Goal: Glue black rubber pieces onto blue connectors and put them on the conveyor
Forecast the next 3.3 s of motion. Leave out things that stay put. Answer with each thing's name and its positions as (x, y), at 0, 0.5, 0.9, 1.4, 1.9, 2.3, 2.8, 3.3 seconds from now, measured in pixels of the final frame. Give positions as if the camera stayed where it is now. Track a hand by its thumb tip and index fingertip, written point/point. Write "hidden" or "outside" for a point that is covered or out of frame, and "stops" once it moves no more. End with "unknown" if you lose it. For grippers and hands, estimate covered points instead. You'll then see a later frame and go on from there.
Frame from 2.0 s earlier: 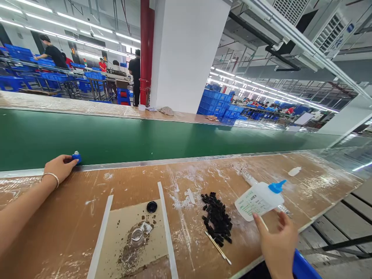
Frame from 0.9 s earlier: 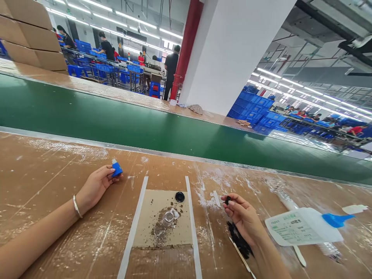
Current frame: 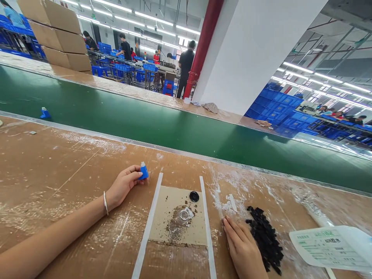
blue connector with white tip: (144, 172) (154, 188) (154, 190) (155, 194) (162, 217) stops
small black rubber piece: (219, 215) (204, 221) (189, 218) (187, 217) (180, 217) (170, 219) (167, 219) (166, 219)
left hand: (144, 173)/(144, 172) (154, 190)/(155, 188) (154, 192)/(156, 190) (156, 194)/(157, 193) (161, 218)/(169, 217) (159, 222)/(169, 218) (159, 222)/(168, 218) (159, 219)/(170, 217)
right hand: (229, 233)/(220, 221) (208, 227)/(215, 209) (192, 222)/(198, 203) (188, 221)/(195, 203) (183, 222)/(190, 198) (173, 223)/(181, 200) (171, 225)/(174, 209) (171, 228)/(169, 218)

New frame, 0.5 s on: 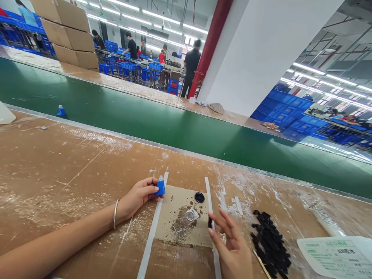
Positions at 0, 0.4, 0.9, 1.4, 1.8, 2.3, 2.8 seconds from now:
blue connector with white tip: (160, 187) (161, 189) (162, 192) (170, 217) stops
small black rubber piece: (210, 222) (195, 218) (193, 218) (189, 217) (178, 219) (175, 218) (174, 218)
left hand: (160, 189)/(161, 187) (161, 190)/(162, 189) (163, 193)/(164, 192) (169, 218)/(177, 217) (167, 221)/(176, 217) (168, 222)/(176, 218) (167, 218)/(177, 217)
right hand: (215, 228)/(221, 211) (198, 223)/(204, 204) (195, 221)/(201, 204) (192, 223)/(197, 198) (181, 223)/(188, 200) (179, 225)/(182, 209) (179, 227)/(176, 218)

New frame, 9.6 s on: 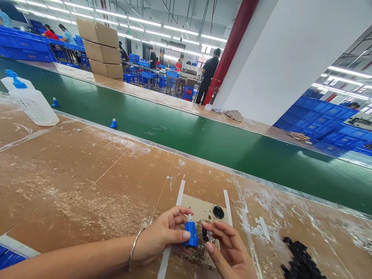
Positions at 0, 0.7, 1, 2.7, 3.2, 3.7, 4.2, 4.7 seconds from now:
blue connector with white tip: (191, 232) (189, 232) (190, 231) hidden (93, 187) stops
blue connector with white tip: (114, 124) (114, 124) (114, 124) (114, 124) (147, 132) (170, 148) (204, 220) (188, 226)
small black rubber piece: (205, 233) (194, 233) hidden hidden hidden hidden hidden hidden
small black rubber piece: hidden hidden hidden hidden hidden hidden (213, 234) (198, 229)
left hand: (193, 236)/(193, 216) (192, 234)/(194, 216) (193, 234)/(194, 216) (103, 188)/(118, 183) (147, 134)/(143, 130) (161, 147)/(161, 146) (194, 215)/(191, 208) (191, 221)/(193, 208)
right hand: (212, 242)/(214, 225) (198, 246)/(196, 236) (188, 252)/(188, 232) unknown

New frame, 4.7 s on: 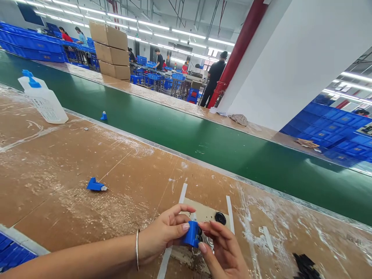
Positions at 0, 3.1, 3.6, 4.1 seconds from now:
blue connector with white tip: (191, 232) (186, 220) (186, 225) (163, 199)
small black rubber piece: (200, 235) (187, 218) (188, 224) hidden
left hand: (192, 226)/(194, 212) (184, 215)/(190, 207) (185, 237)/(194, 208) (164, 203)/(173, 197)

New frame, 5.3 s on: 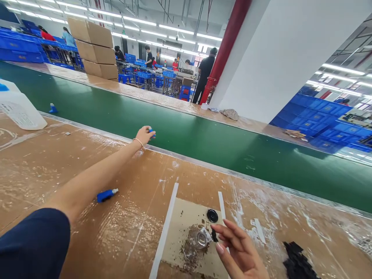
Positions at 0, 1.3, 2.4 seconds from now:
blue connector with white tip: (152, 132) (188, 258) hidden
left hand: (166, 130)/(166, 132) (195, 243)/(201, 231) (184, 226)/(184, 213)

